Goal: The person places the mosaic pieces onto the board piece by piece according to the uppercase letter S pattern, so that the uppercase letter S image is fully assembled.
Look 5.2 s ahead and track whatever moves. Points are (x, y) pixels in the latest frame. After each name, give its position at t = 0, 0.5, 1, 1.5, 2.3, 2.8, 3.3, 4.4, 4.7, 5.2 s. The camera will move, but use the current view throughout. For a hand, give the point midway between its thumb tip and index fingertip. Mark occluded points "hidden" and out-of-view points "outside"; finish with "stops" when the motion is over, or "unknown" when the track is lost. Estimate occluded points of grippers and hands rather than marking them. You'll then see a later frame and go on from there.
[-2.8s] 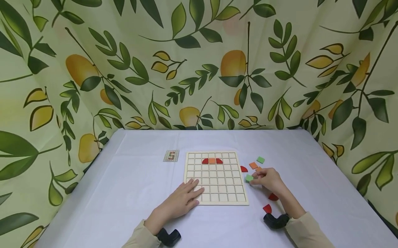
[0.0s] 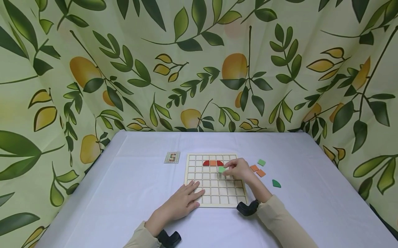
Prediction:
light green square tile: (221, 169) (216, 169) (212, 169) (209, 169) (206, 169) stops
right hand: (225, 173) (221, 172) (216, 171) (213, 171) (209, 171) (209, 171) (209, 171) (217, 175) (223, 176) (236, 178)

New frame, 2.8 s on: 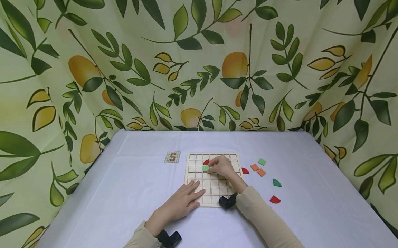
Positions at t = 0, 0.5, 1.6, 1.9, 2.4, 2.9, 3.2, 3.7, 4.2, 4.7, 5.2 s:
right hand: (209, 171) (209, 171) (218, 174) (224, 176) (237, 178) (250, 180) (257, 180) (268, 180) (275, 183) (278, 186) (280, 186)

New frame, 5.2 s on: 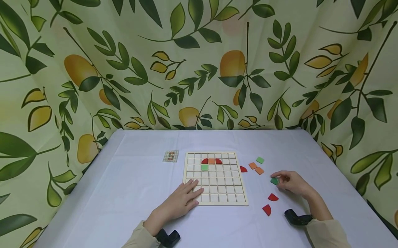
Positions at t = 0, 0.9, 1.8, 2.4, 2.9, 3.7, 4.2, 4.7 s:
dark green quarter-circle tile: (274, 181) (275, 184) (266, 178) (259, 176) (253, 175) (244, 173) (237, 173) (232, 173)
right hand: (278, 184) (278, 187) (269, 181) (262, 178) (257, 177) (247, 175) (241, 176) (234, 176)

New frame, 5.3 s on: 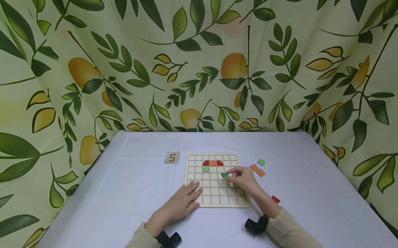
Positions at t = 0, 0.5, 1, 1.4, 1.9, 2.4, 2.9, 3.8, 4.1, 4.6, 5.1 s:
dark green quarter-circle tile: (225, 175) (220, 174) (213, 174) (210, 173) (207, 174) stops
right hand: (228, 177) (222, 177) (215, 177) (211, 176) (208, 177) (208, 178) (209, 178) (209, 178) (209, 178) (212, 181) (219, 182)

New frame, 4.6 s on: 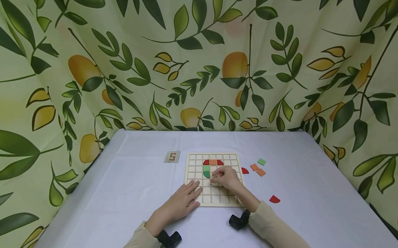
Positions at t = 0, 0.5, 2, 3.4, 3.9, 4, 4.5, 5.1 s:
right hand: (212, 180) (219, 181) (252, 174) (267, 175) (267, 175) (267, 175) (266, 174) (260, 172)

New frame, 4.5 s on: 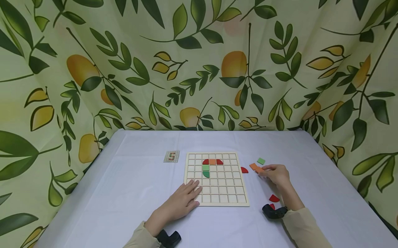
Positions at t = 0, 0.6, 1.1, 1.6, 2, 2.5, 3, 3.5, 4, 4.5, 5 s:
orange square tile: (258, 169) (254, 169) (249, 169) (242, 169) (237, 170) (232, 171) (229, 171) (225, 171) (221, 172) (217, 173) (214, 173)
right hand: (265, 174) (259, 172) (253, 173) (246, 173) (241, 173) (235, 173) (232, 173) (229, 173) (224, 174) (219, 175) (217, 175)

